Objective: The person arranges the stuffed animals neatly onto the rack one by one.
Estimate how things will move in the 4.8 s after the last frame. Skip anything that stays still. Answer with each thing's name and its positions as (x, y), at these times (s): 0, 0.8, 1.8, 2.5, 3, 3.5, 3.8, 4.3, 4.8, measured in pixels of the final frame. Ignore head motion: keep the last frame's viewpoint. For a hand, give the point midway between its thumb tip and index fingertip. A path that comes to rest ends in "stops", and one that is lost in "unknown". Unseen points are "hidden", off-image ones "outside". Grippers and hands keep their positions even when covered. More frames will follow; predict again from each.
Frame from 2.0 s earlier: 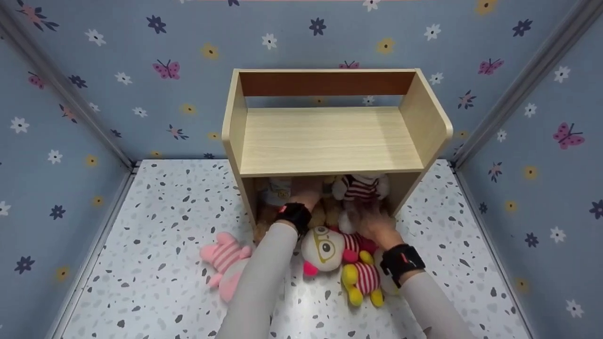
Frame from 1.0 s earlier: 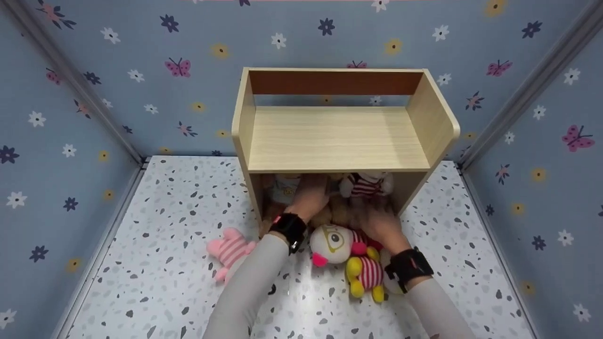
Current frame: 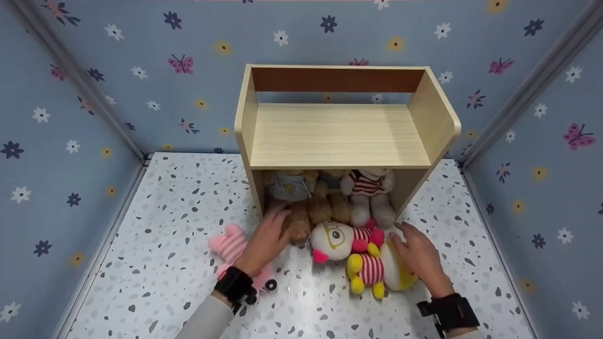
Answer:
pink frog plush: (235, 252) (242, 266) (248, 257) (291, 238) (306, 221) (309, 198) (313, 181) (313, 139) (290, 102)
left hand: (284, 215) (242, 235) (226, 249) (281, 236) (305, 227) (300, 209) (294, 194) (289, 162) (268, 183)
right hand: (386, 224) (389, 226) (387, 226) (365, 219) (332, 214) (318, 209) (317, 194) (322, 152) (299, 117)

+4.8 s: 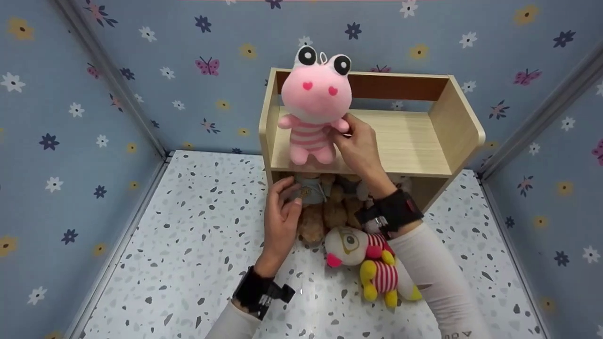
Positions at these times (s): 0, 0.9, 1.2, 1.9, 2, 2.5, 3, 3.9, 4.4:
pink frog plush: (315, 106) (301, 90) stops
yellow frog plush: (392, 279) (392, 279) (392, 279) (392, 279) (392, 279) (392, 279) (392, 279) (405, 277) (409, 279)
left hand: (288, 184) (287, 219) (284, 219) (292, 218) (294, 219) (303, 219) (299, 221) stops
right hand: (321, 121) (308, 102) (313, 100) (356, 128) (362, 140) (384, 185) (405, 223) (408, 250) (409, 254)

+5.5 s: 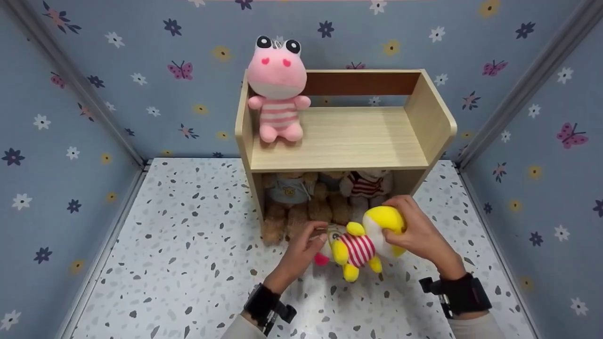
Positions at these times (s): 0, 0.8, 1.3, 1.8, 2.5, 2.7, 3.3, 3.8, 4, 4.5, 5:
yellow frog plush: (370, 241) (356, 226) (348, 214) (348, 199) (346, 181) (347, 181) (355, 134) (346, 99) (344, 91) (339, 77) (334, 88)
left hand: (320, 226) (325, 229) (319, 220) (319, 209) (322, 198) (322, 197) (310, 200) (297, 208) (296, 212) stops
right hand: (376, 215) (370, 195) (392, 191) (366, 201) (348, 191) (347, 188) (355, 148) (347, 110) (345, 102) (340, 88) (335, 95)

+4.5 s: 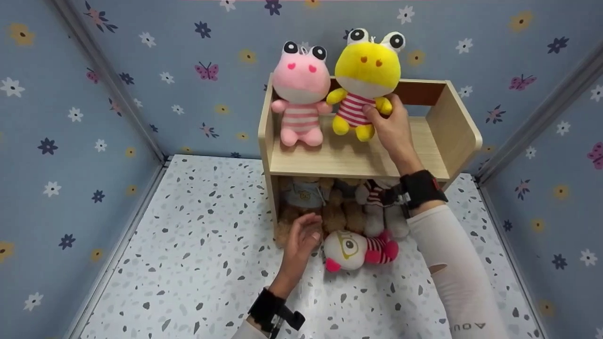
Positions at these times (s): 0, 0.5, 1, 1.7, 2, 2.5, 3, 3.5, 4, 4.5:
yellow frog plush: (364, 85) (357, 95) (363, 95) (365, 95) (360, 96) stops
left hand: (309, 220) (311, 220) (314, 221) (315, 222) (316, 222) (316, 222) (329, 227) (345, 244) (346, 250) (346, 253)
right hand: (363, 96) (358, 102) (367, 103) (374, 103) (373, 101) (376, 104) (397, 114) (405, 145) (410, 169) (405, 192)

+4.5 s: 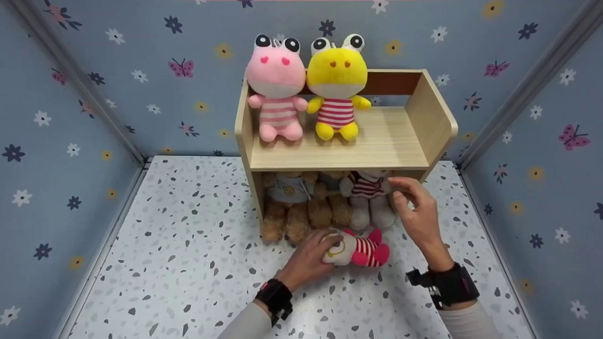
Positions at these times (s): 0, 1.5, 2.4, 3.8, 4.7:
white and pink panda plush with glasses: (351, 248) (352, 231) (344, 217) (404, 143) (402, 84)
left hand: (332, 246) (320, 228) (317, 197) (299, 211) (279, 224)
right hand: (385, 182) (362, 231) (357, 220) (423, 129) (422, 67)

